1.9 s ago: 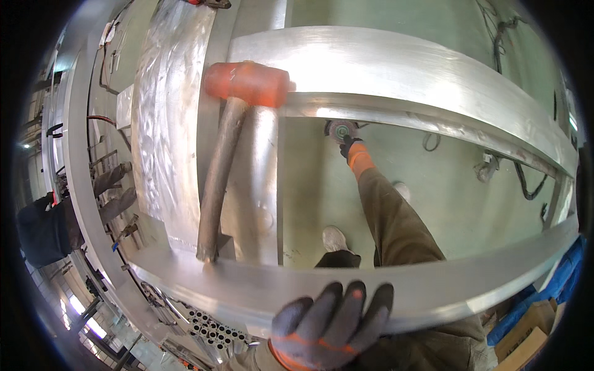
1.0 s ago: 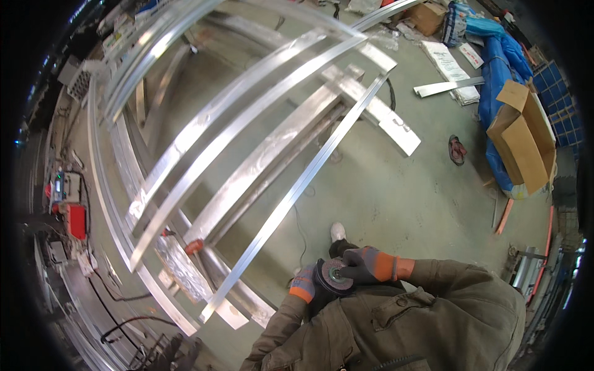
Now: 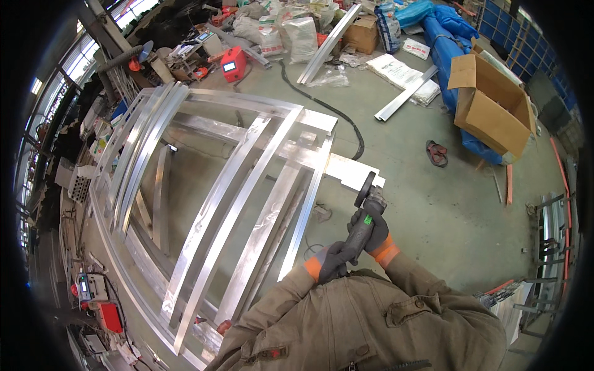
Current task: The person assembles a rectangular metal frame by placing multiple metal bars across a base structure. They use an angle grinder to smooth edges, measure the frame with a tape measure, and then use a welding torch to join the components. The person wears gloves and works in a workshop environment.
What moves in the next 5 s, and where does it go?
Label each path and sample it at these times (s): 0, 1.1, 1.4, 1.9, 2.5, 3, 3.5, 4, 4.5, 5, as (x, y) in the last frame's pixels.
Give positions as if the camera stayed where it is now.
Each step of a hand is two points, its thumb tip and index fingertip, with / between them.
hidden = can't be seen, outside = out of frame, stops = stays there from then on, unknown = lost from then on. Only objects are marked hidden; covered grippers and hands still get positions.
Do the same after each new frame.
angle grinder: (366, 219) (395, 195) (400, 184) (397, 169) (392, 163) (387, 159) (397, 158) (392, 153) (393, 154) (406, 159)
long aluminum bar: (305, 210) (325, 217) (333, 224) (334, 218) (341, 203) stops
left hand: (353, 252)/(352, 255) (318, 247)/(307, 238) (325, 255)/(313, 246) (324, 231)/(320, 235) (342, 219)/(326, 216) (342, 217)/(331, 216) (341, 217)/(331, 217) (342, 217)/(331, 216) (341, 217)/(330, 217) (342, 214)/(328, 212)
right hand: (370, 208)/(361, 210) (396, 185)/(393, 189) (399, 176)/(397, 180) (394, 161)/(391, 168) (388, 155)/(386, 163) (382, 152)/(380, 160) (391, 151)/(389, 159) (385, 147)/(385, 154) (388, 147)/(386, 155) (401, 151)/(398, 159)

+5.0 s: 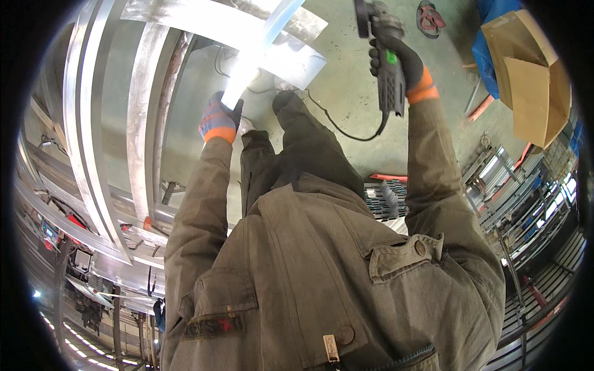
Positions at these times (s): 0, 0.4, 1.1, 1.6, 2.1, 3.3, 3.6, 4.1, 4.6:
angle grinder: (388, 56) (403, 110) (214, 244) (168, 246) (170, 245) (182, 281) (184, 277) (177, 273) (179, 266)
long aluminum bar: (240, 79) (216, 103) (216, 103) (216, 103) (194, 212) (202, 217) stops
left hand: (242, 101)/(220, 93) (256, 210)/(258, 199) (249, 270)/(253, 263) (207, 246)/(209, 235) (185, 229)/(188, 214) (190, 224)/(203, 216) (187, 219)/(208, 215) (186, 225)/(210, 219) (188, 220)/(208, 216)
right hand: (386, 39)/(372, 43) (405, 95)/(391, 93) (198, 247)/(197, 237) (158, 250)/(163, 243) (161, 245)/(167, 238) (184, 283)/(183, 276) (187, 278)/(185, 272) (181, 275)/(179, 268) (182, 268)/(181, 262)

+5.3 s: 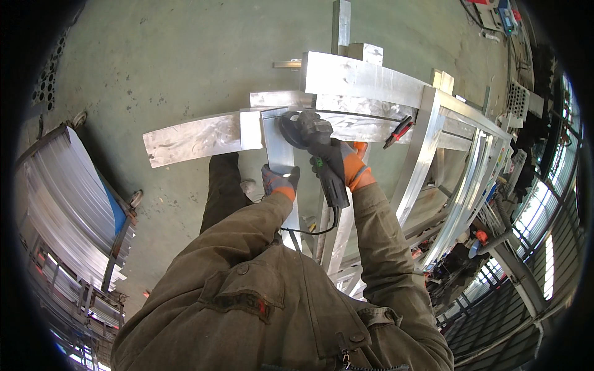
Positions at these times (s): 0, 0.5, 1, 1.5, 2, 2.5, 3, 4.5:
angle grinder: (320, 158) (333, 164) (329, 156) (327, 149) (338, 163) (325, 151) (345, 191) (266, 281)
long aluminum bar: (287, 206) (287, 210) (287, 211) (290, 211) (287, 213) (287, 211) (283, 214) (302, 266)
left hand: (296, 169)/(269, 166) (297, 173)/(270, 168) (297, 176)/(269, 167) (297, 176)/(270, 168) (299, 176)/(272, 166) (297, 177)/(274, 169) (292, 179)/(268, 171) (262, 285)/(279, 279)
right hand: (314, 149)/(310, 150) (327, 160)/(322, 157) (316, 156)/(316, 149) (317, 151)/(311, 144) (330, 157)/(327, 155) (317, 153)/(311, 144) (346, 179)/(337, 181) (274, 286)/(270, 278)

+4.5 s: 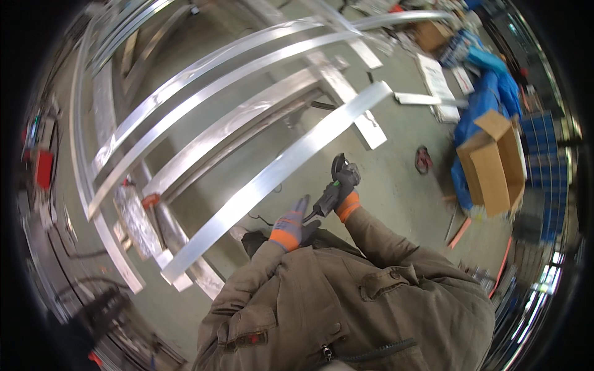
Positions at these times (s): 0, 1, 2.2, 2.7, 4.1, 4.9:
angle grinder: (336, 186) (375, 151) (373, 150) (374, 150) (326, 183) (301, 150)
long aluminum bar: (271, 178) (299, 155) (290, 162) (289, 162) (289, 167) (309, 180)
left hand: (313, 221)/(304, 196) (247, 220)/(227, 196) (250, 218)/(230, 197) (248, 219)/(229, 197) (247, 223)/(227, 201) (245, 227)/(229, 203)
right hand: (340, 174)/(334, 179) (364, 154)/(374, 159) (365, 151)/(376, 153) (366, 150)/(374, 153) (319, 187)/(319, 193) (294, 166)/(295, 169)

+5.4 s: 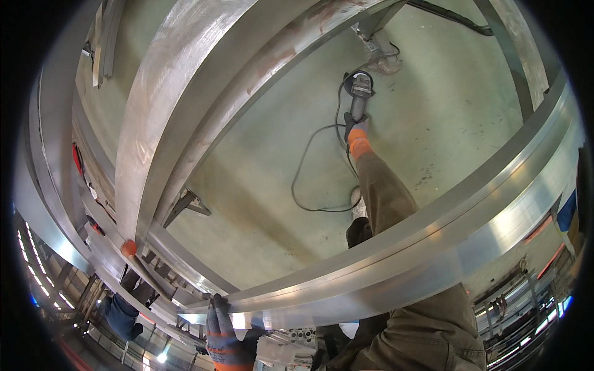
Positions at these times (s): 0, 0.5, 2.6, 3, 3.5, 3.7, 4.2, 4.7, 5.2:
angle grinder: (359, 96) (371, 106) stops
long aluminum bar: (390, 269) (391, 175) hidden hidden hidden hidden hidden hidden hidden
left hand: (262, 329)/(216, 299) (262, 318)/(218, 285) unknown
right hand: (347, 112)/(354, 114) (376, 190)/(384, 188) unknown

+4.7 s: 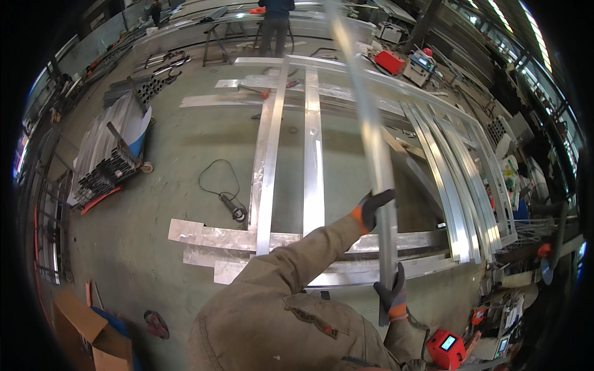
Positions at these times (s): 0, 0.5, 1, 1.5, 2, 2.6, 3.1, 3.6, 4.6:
long aluminum bar: (376, 158) (479, 145) (405, 196) (388, 169) (377, 176) (352, 176) (325, 170) (309, 170) (476, 202)
left hand: (389, 193)/(395, 193) (465, 177)/(453, 132) (402, 211)/(426, 196) (374, 204)/(370, 180) (383, 219)/(378, 214) (358, 190)/(346, 182) (347, 231)/(315, 214) (303, 233)/(286, 215) (459, 266)/(448, 244)
right hand: (375, 286)/(398, 264) (436, 259)/(469, 241) (448, 319)/(483, 291) (383, 291)/(408, 275) (393, 239)/(400, 230) (381, 273)/(375, 277) (341, 259)/(338, 253) (337, 265)/(333, 261) (438, 290)/(441, 284)

